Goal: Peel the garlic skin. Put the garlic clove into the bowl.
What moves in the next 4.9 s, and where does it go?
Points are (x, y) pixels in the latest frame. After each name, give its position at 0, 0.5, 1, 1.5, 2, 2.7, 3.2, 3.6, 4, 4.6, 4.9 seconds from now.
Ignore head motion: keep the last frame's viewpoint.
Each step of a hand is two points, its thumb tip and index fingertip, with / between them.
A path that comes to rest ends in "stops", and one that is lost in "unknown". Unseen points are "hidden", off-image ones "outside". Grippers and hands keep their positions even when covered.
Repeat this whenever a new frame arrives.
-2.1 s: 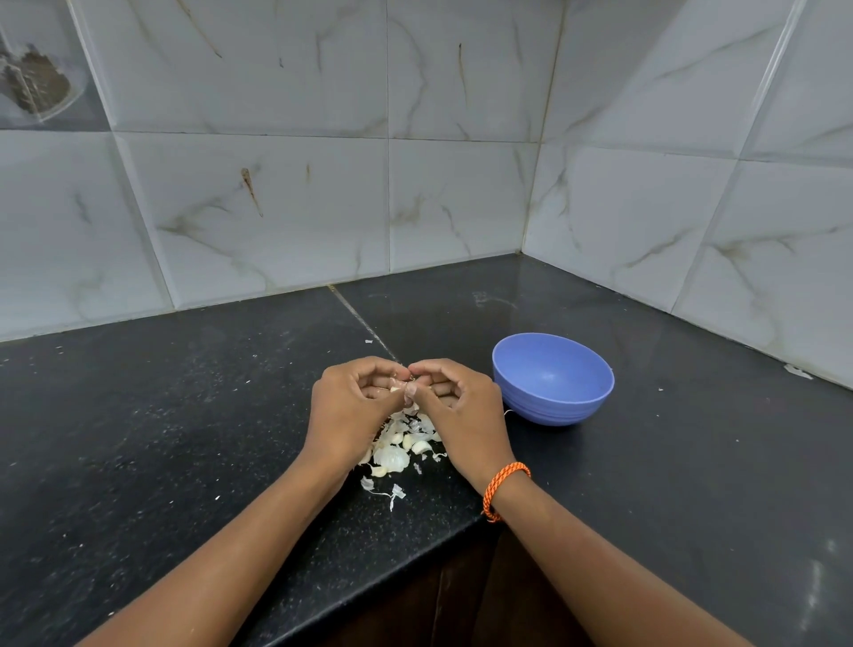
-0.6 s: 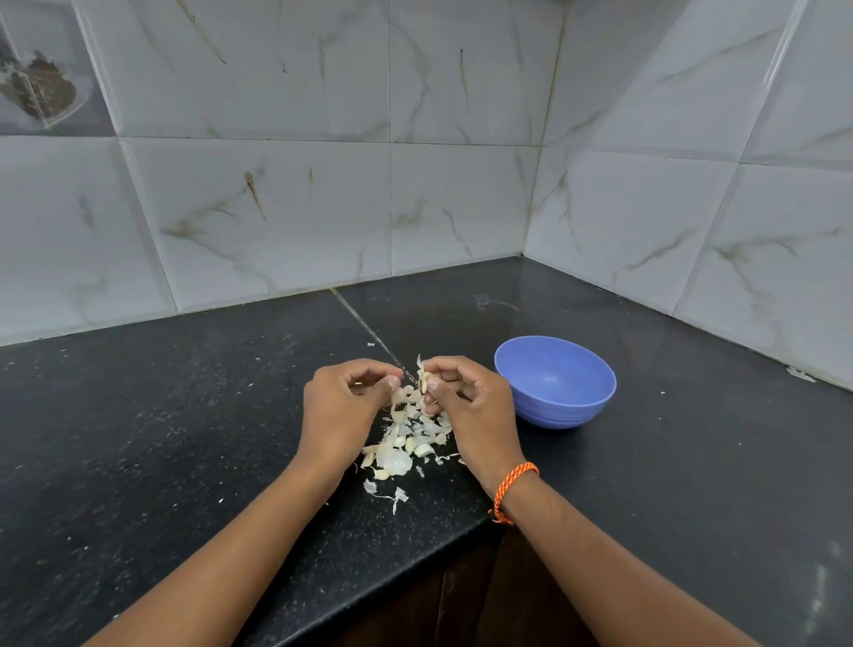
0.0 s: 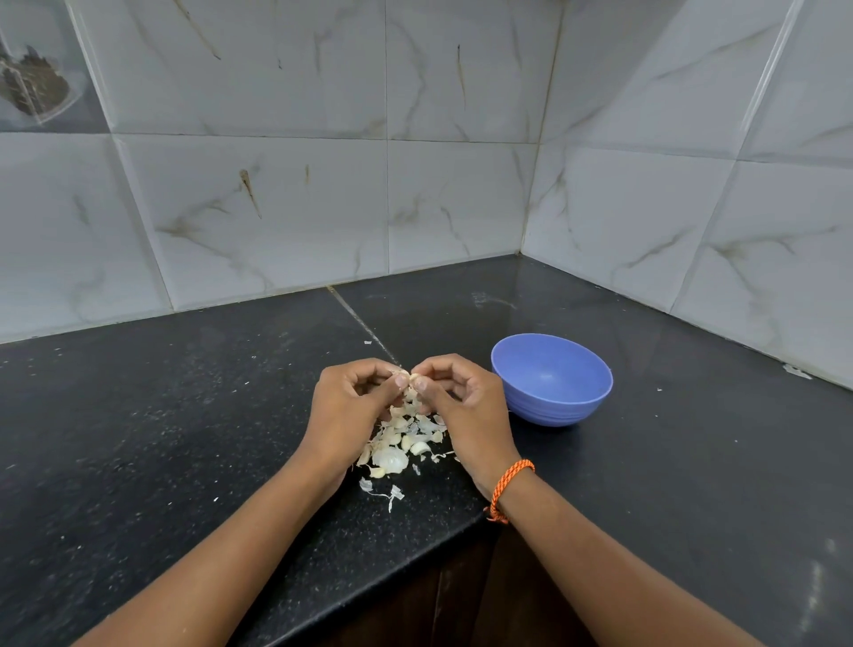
small garlic clove: hidden hidden hidden hidden hidden hidden hidden (399, 400) (407, 396) (411, 383) (403, 383)
pile of garlic cloves and skins: (403, 438) (403, 438) (403, 438) (355, 462) (355, 453) (342, 428) (358, 435) stops
left hand: (402, 377)/(409, 383) (385, 384)/(391, 378) (360, 371)/(376, 371) (338, 364)/(357, 354) (382, 400)/(385, 398) (359, 371)/(375, 384) (357, 373)/(374, 382) (371, 371)/(384, 371) (405, 391)/(400, 393) (402, 377)/(406, 395) (401, 381)/(404, 388)
right hand: (419, 382)/(418, 376) (428, 383)/(418, 376) (442, 383)/(440, 378) (358, 370)/(342, 389) (379, 433)/(374, 435) (390, 370)/(373, 377) (376, 433)/(367, 427) (403, 403)/(400, 399) (402, 400)/(407, 389) (410, 392)/(409, 377) (407, 387)/(405, 370)

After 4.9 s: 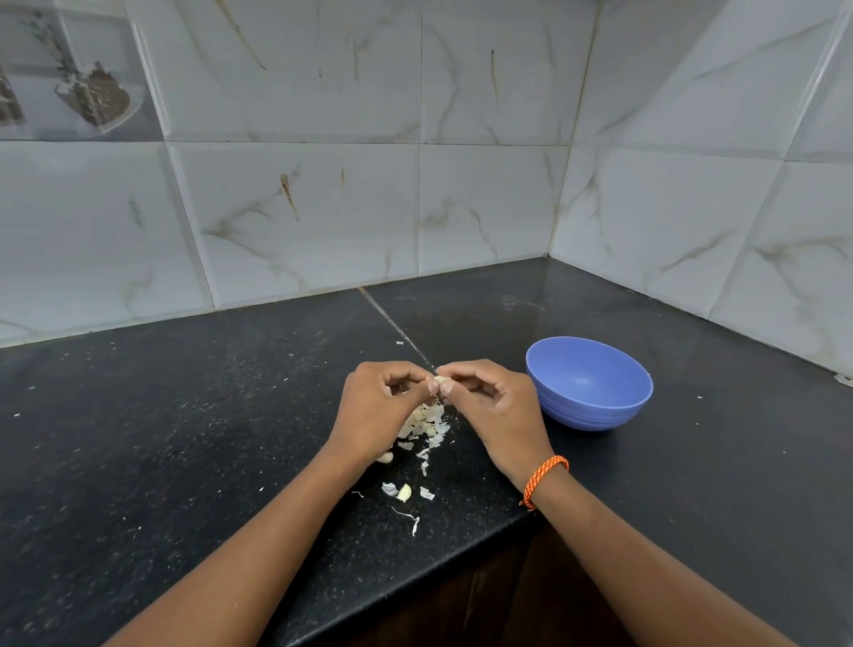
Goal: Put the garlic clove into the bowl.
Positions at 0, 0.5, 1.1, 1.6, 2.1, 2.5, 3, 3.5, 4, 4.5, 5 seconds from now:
right hand: (444, 387)/(442, 370) (443, 389)/(444, 376) (446, 393)/(455, 402) (446, 388)/(466, 400) (453, 382)/(448, 370) (455, 384)/(449, 376) (445, 388)/(443, 379) (443, 392)/(437, 377) (447, 391)/(437, 381) (454, 390)/(453, 381) (467, 391)/(458, 381)

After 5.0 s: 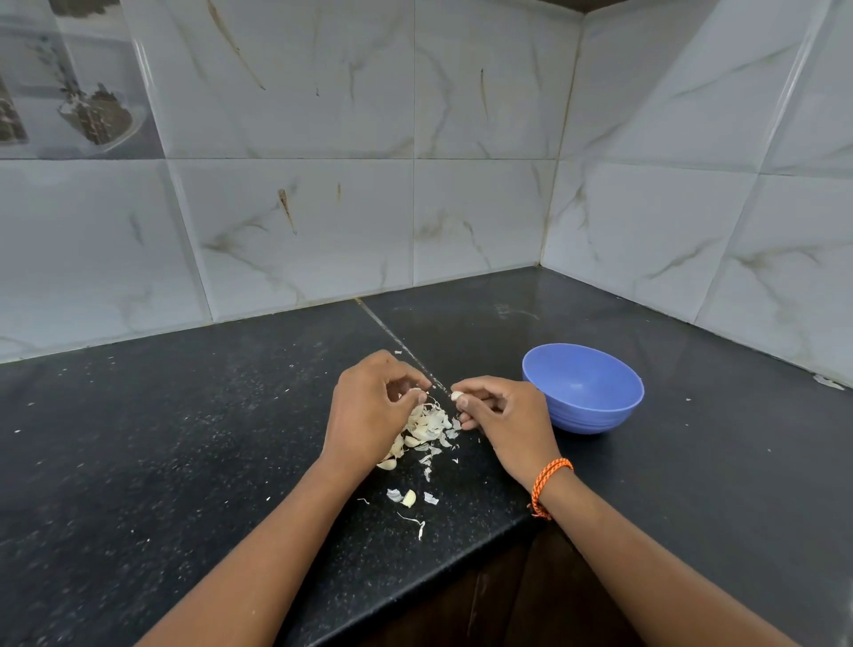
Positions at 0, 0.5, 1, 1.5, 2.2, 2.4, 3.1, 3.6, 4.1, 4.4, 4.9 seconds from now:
left hand: (426, 392)/(430, 383) (428, 372)/(406, 404) (425, 379)/(434, 382) (439, 388)/(449, 385) (445, 394)/(438, 383) (447, 398)/(443, 385) (443, 397)/(440, 384) (437, 389)/(447, 391) (437, 388)/(444, 392) (442, 387)/(446, 392) (442, 384)/(451, 384)
right hand: (467, 398)/(457, 388) (462, 398)/(452, 401) (472, 413)/(457, 416) (469, 386)/(450, 383) (471, 384)/(450, 376) (453, 401)/(450, 384) (452, 393)/(448, 387) (450, 393)/(449, 387) (449, 394)/(446, 388) (449, 392)/(447, 388) (458, 383)/(455, 378)

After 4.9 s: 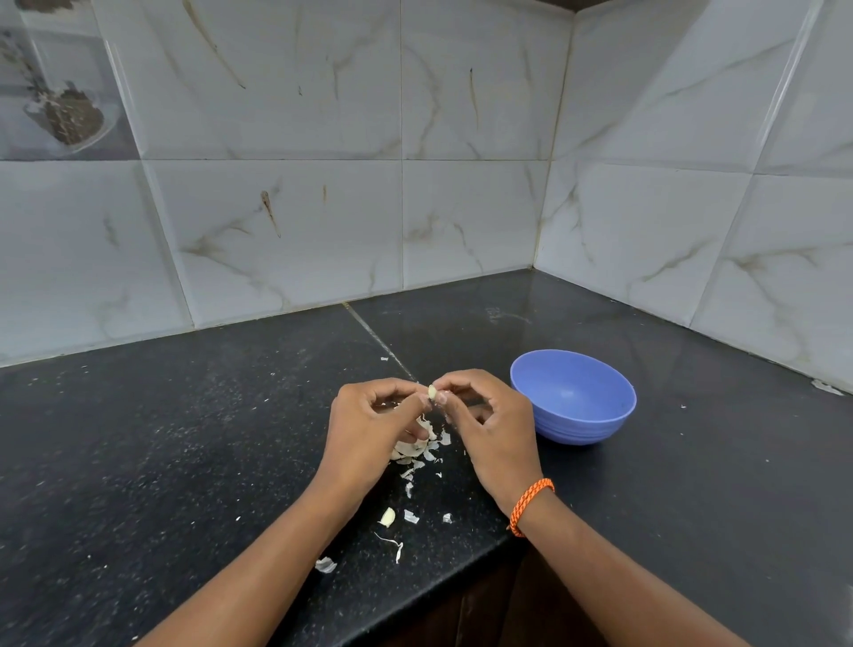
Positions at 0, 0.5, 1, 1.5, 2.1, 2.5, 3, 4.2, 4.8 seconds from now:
left hand: (424, 394)/(434, 394) (422, 397)/(426, 397) (422, 399)/(424, 399) (429, 397)/(430, 378) (422, 393)/(423, 396) (426, 401)/(430, 388) (434, 402)/(436, 400) (421, 393)/(419, 378) (426, 397)/(434, 387)
right hand: (441, 393)/(437, 388) (436, 402)/(433, 388) (438, 400)/(437, 387) (446, 393)/(439, 383) (433, 401)/(432, 390) (445, 397)/(439, 388) (439, 399)/(446, 407) (438, 397)/(431, 387) (444, 393)/(438, 398)

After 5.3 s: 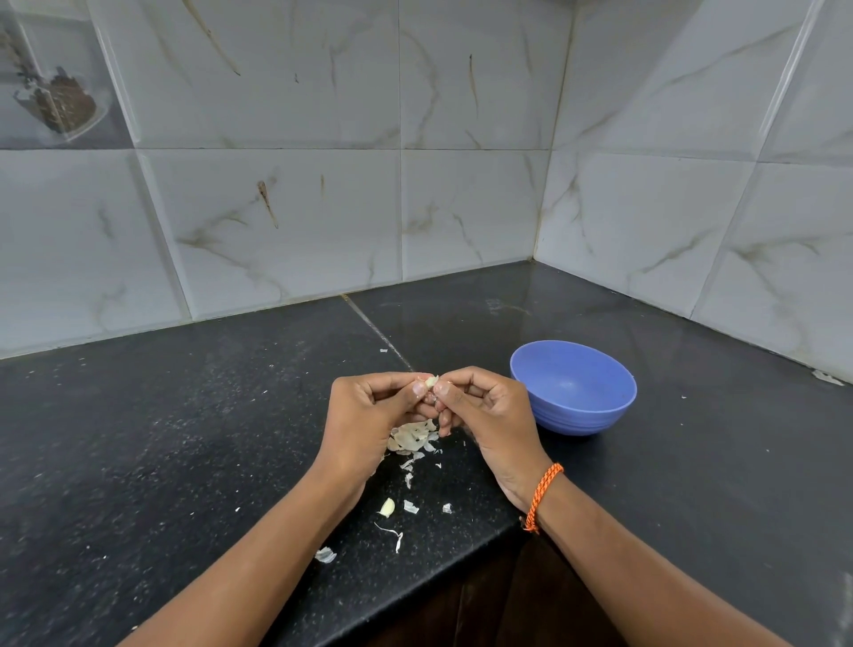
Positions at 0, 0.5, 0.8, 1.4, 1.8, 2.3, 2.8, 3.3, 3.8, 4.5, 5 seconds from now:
small garlic clove: (432, 382) (430, 382) (415, 371) (407, 373) (411, 376) (414, 380) (418, 382) (426, 394) stops
left hand: (419, 387)/(430, 381) (419, 383)/(430, 384) (412, 373)/(424, 373) (404, 373)/(410, 373) (407, 377)/(413, 376) (410, 382)/(416, 380) (412, 385)/(419, 383) (421, 398)/(428, 387) (423, 398)/(418, 369) (426, 397)/(420, 371) (418, 390)/(419, 365)
right hand: (442, 388)/(435, 388) (439, 387)/(434, 390) (446, 382)/(435, 388) (438, 403)/(433, 398) (434, 403)/(445, 406) (437, 399)/(435, 379) (432, 398)/(446, 369) (435, 398)/(427, 368) (435, 392)/(440, 361) stops

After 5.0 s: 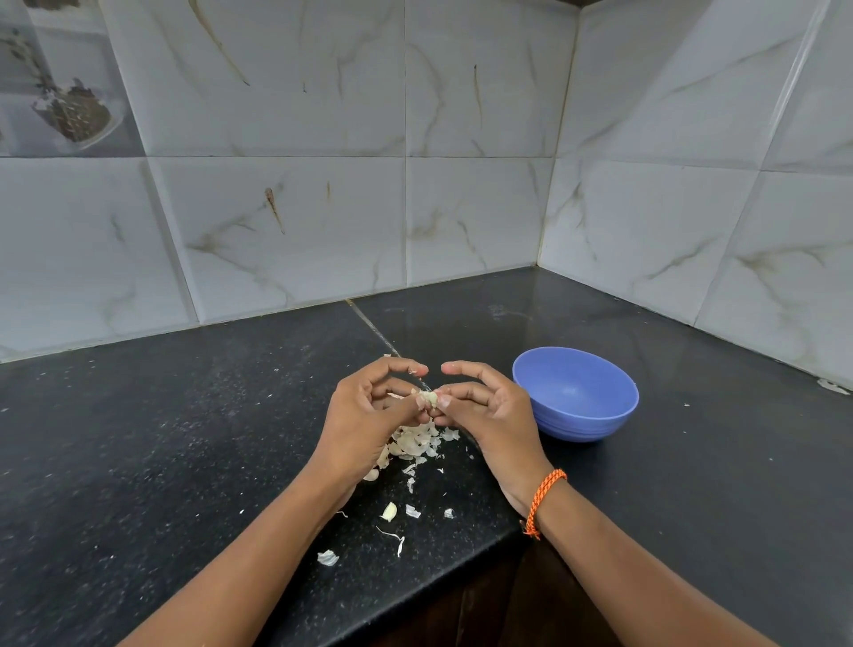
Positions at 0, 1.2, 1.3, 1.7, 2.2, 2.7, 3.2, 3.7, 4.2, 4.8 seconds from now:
small garlic clove: (428, 399) (438, 390) (436, 393) (436, 394) (434, 397) (435, 391) (514, 402) (593, 413) hidden hidden
pale yellow garlic clove: (389, 512) (389, 512) (389, 512) (389, 512) (389, 512) (389, 512) (389, 512) (389, 512) (384, 498) (436, 420)
left hand: (421, 395)/(422, 370) (417, 392)/(433, 393) (420, 386)/(432, 396) (428, 403)/(430, 398) (431, 395)/(429, 400) (429, 403)/(427, 392) (414, 388)/(419, 385) (392, 398)/(398, 394) (396, 398)/(404, 402) (435, 420)/(433, 418)
right hand: (442, 396)/(444, 368) (446, 394)/(441, 383) (442, 397)/(439, 385) (442, 399)/(439, 387) (442, 398)/(436, 387) (441, 393)/(440, 370) (522, 351)/(512, 357) (452, 388)/(459, 399) (384, 494)/(379, 496) (438, 422)/(438, 413)

